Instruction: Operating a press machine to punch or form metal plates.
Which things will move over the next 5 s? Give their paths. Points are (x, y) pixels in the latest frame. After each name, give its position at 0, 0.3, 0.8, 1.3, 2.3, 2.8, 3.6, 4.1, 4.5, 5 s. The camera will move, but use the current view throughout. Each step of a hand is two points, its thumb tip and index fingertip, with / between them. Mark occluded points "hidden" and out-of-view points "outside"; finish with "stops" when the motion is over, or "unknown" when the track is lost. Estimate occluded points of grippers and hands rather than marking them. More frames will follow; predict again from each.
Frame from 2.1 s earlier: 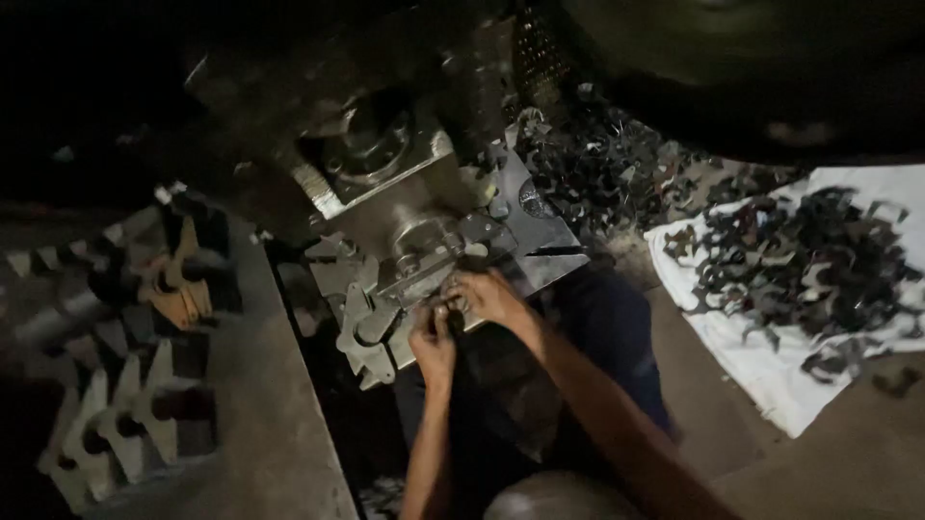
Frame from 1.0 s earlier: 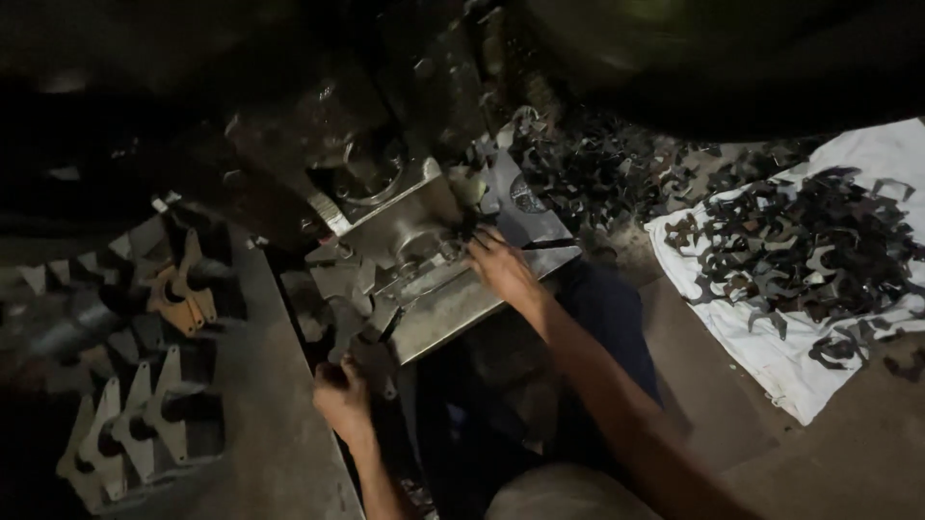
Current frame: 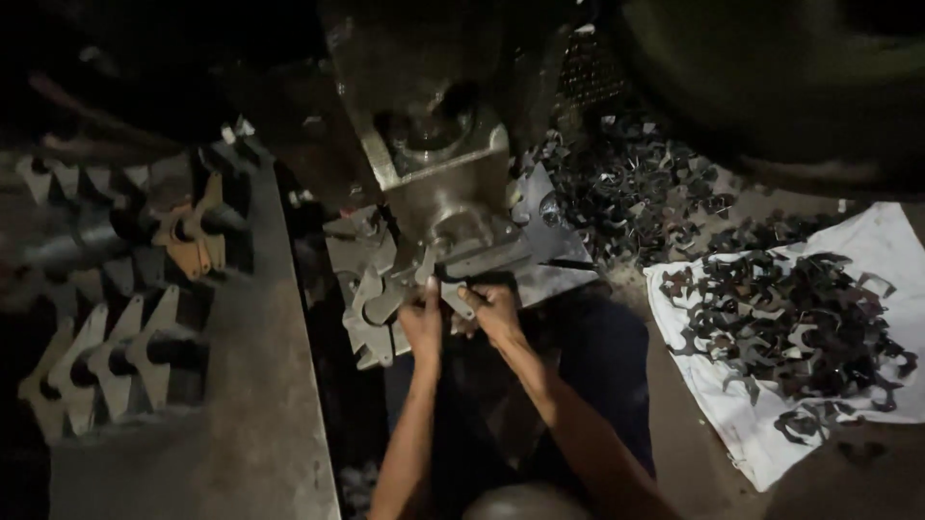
gray notched metal plate: (438, 290) (440, 289) (459, 285) (450, 276) (483, 251) hidden hidden hidden hidden hidden
gray notched metal plate: (357, 318) (357, 318) (357, 318) (357, 318) (386, 324) (438, 305) (465, 291) (463, 283) (449, 272) (462, 267)
left hand: (432, 287)/(433, 305) (446, 330)/(427, 315) (425, 276)/(423, 273) (409, 316)/(410, 306) (394, 329)/(394, 327) (441, 297)/(439, 309) (442, 319)/(427, 307) (428, 279)/(429, 292) (389, 320)/(368, 310) (370, 317)/(357, 346)
right hand: (460, 288)/(455, 299) (466, 276)/(457, 285) (498, 275)/(479, 266) (490, 287)/(471, 268) (506, 254)/(506, 241) (524, 266)/(506, 268) (489, 260)/(463, 281) (493, 282)/(481, 279) (488, 279)/(474, 266) (486, 265)/(497, 231)

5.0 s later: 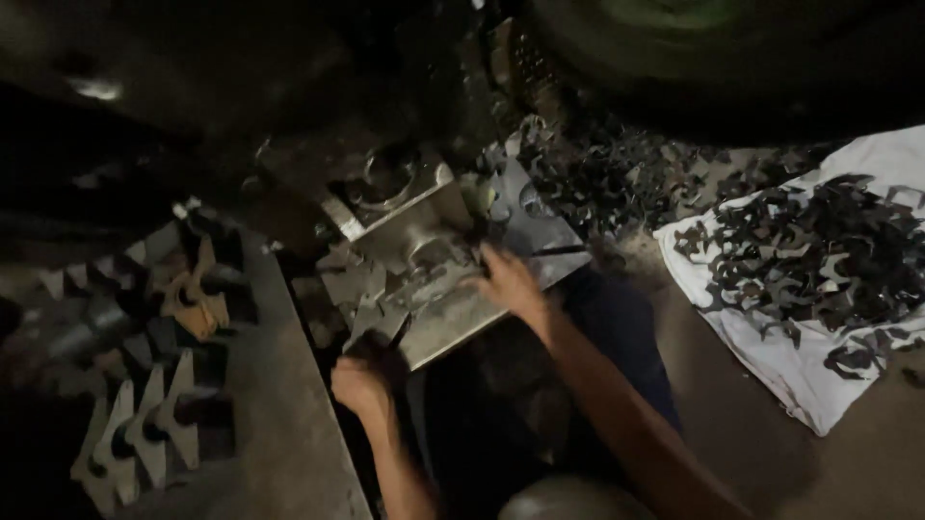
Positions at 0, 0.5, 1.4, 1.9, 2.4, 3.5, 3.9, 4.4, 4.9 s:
gray notched metal plate: (445, 279) (491, 236) hidden hidden hidden hidden hidden hidden hidden
gray notched metal plate: (358, 342) (407, 325) (429, 302) (445, 296) (439, 282) (517, 242) hidden hidden hidden
gray notched metal plate: hidden (346, 352) (346, 352) (346, 352) (369, 329) (427, 306) (432, 299) (451, 297) (449, 303)
left hand: (368, 342)/(361, 372) (415, 325)/(421, 339) (447, 344)/(429, 333) (413, 295)/(416, 291) (391, 341)/(381, 333) (428, 309)/(432, 322) (420, 285)/(426, 310) (448, 325)/(423, 311) (427, 302)/(426, 293)
right hand: (468, 273)/(473, 237) (522, 231)/(507, 224) (447, 292)/(445, 310) (482, 281)/(461, 274) (470, 287)/(458, 281) (521, 240)/(503, 243) (449, 294)/(450, 305) (469, 274)/(453, 302) (489, 302)/(479, 304)

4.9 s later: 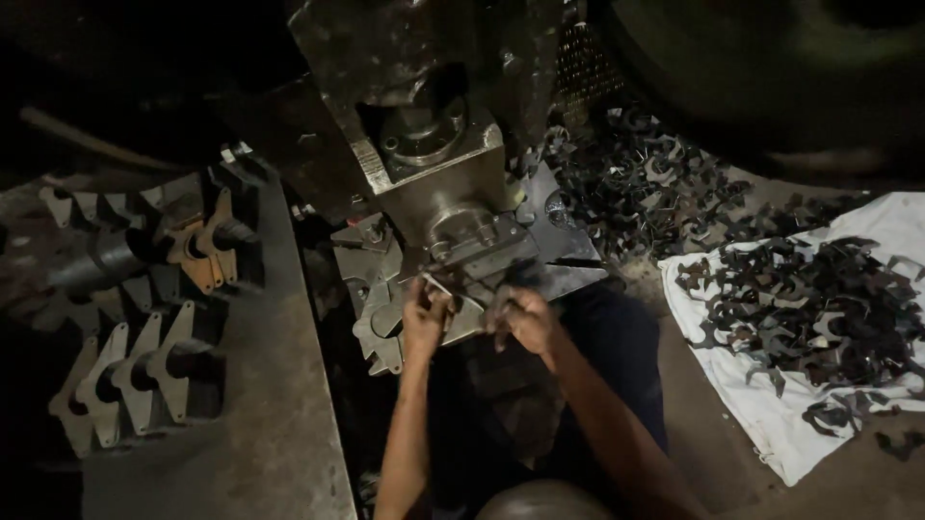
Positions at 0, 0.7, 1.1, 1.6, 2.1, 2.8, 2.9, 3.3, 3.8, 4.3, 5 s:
gray notched metal plate: (468, 296) (456, 284) (456, 272) (504, 260) hidden hidden hidden hidden hidden hidden hidden
gray notched metal plate: hidden hidden (368, 320) (369, 325) (445, 310) (451, 291) (449, 287) (476, 268) (461, 279) (456, 277) (471, 260)
left hand: (445, 292)/(445, 283) (378, 326)/(359, 332) (366, 331)/(355, 349) (362, 336)/(363, 347) (441, 313)/(438, 317) (443, 318)/(439, 321) (446, 323)/(440, 322) (452, 291)/(449, 278) (452, 305)/(449, 295) (387, 328)/(371, 351) (366, 341)/(360, 350)
right hand: (508, 301)/(498, 302) (486, 290)/(477, 282) (477, 284)/(483, 259) (516, 262)/(518, 254) (473, 322)/(462, 329) (461, 282)/(461, 300) (468, 278)/(463, 295) (498, 271)/(482, 274) (489, 298)/(477, 287) (491, 287)/(481, 278) (500, 262)/(499, 240)

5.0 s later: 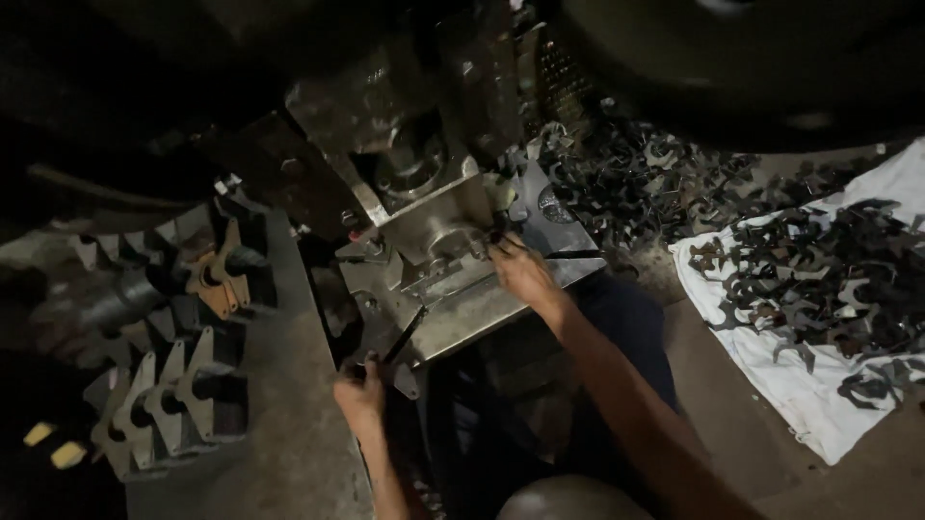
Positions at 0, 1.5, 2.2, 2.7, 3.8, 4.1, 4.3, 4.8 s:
gray notched metal plate: (374, 355) (448, 295) (465, 287) (448, 285) hidden hidden hidden hidden
stack of gray notched metal plates: (192, 389) (192, 389) (192, 389) (192, 389) (192, 389) (192, 389) (192, 389) (223, 407)
left hand: (373, 358)/(369, 367) (457, 330)/(440, 320) (449, 296)/(449, 295) (461, 322)/(458, 319) (336, 407)/(319, 396) (220, 473)/(183, 489) (206, 472)/(166, 475) (256, 466)/(232, 452)
right hand: (496, 266)/(492, 244) (467, 286)/(462, 305) (485, 302)/(479, 302) (484, 286)/(475, 275) (502, 284)/(495, 276) (335, 408)/(333, 398) (240, 433)/(251, 400) (223, 430)/(239, 401)

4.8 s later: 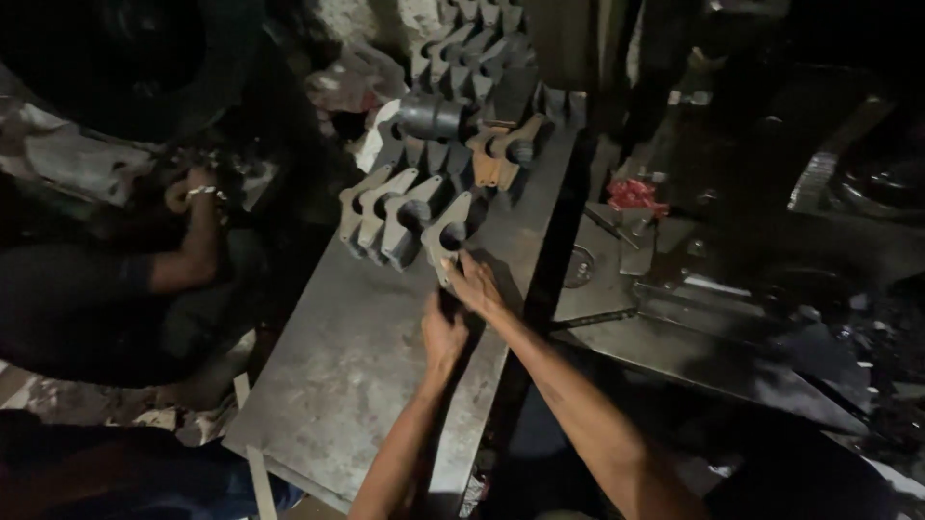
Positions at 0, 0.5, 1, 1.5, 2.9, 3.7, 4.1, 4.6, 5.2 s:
stack of gray notched metal plates: (445, 243) (481, 326) (484, 330) (585, 314) (601, 272) (612, 275) stops
gray notched metal plate: hidden hidden hidden hidden hidden (716, 300) (720, 303) (750, 315) (735, 315)
left hand: (453, 310)/(445, 285) (486, 311)/(463, 300) (493, 317)/(474, 319) (582, 318)/(571, 305) (604, 261)/(593, 263) (692, 309)/(684, 318) (694, 320)/(688, 324) (709, 314)/(719, 290) (724, 358)/(734, 352)
right hand: (446, 263)/(462, 249) (497, 363)/(506, 338) (499, 372)/(501, 370) (583, 357)/(578, 360) (644, 370)/(616, 366) (739, 316)/(718, 329) (739, 313)/(717, 329) (769, 333)/(748, 324) (764, 344)/(762, 326)

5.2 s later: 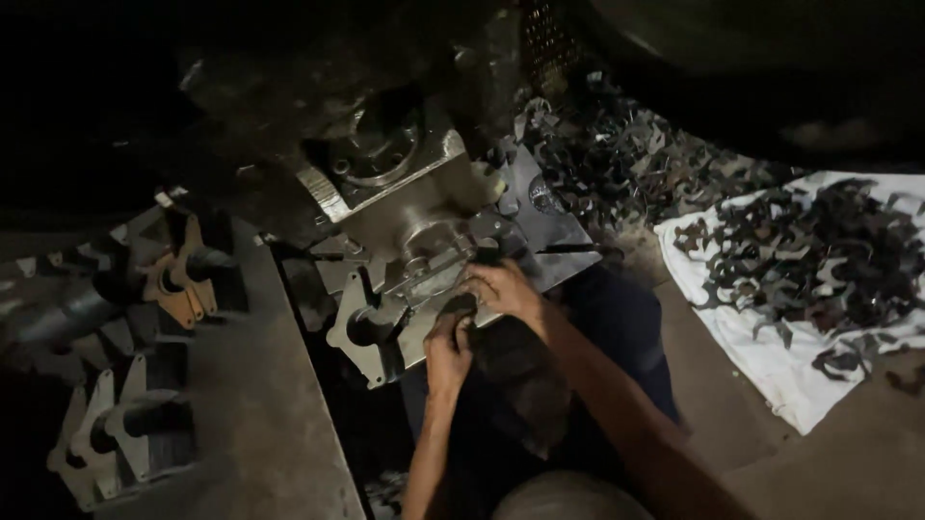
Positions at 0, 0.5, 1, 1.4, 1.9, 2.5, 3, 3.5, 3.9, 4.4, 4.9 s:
gray notched metal plate: (441, 280) (435, 276) (447, 260) (520, 213) hidden hidden hidden hidden hidden hidden hidden
gray notched metal plate: hidden (342, 321) (333, 324) (418, 313) (428, 284) (452, 262) (449, 292) (440, 276) (454, 265) hidden hidden
gray notched metal plate: hidden hidden hidden hidden hidden hidden hidden hidden (345, 329) (421, 309) (428, 292)
left hand: (457, 317)/(460, 306) (341, 326)/(307, 335) (322, 337)/(321, 345) (414, 314)/(419, 330) (415, 275)/(423, 297) (442, 299)/(421, 278) (431, 294)/(433, 279) (381, 329)/(361, 326) (346, 337)/(338, 351) (418, 308)/(420, 318) (419, 289)/(423, 304)
right hand: (476, 281)/(464, 271) (475, 281)/(461, 280) (469, 259)/(475, 231) (545, 208)/(534, 211) (449, 289)/(445, 300) (476, 263)/(462, 277) (462, 312)/(453, 311) (472, 279)/(463, 268) (478, 264)/(484, 232) (529, 232)/(522, 220) (450, 292)/(446, 302)

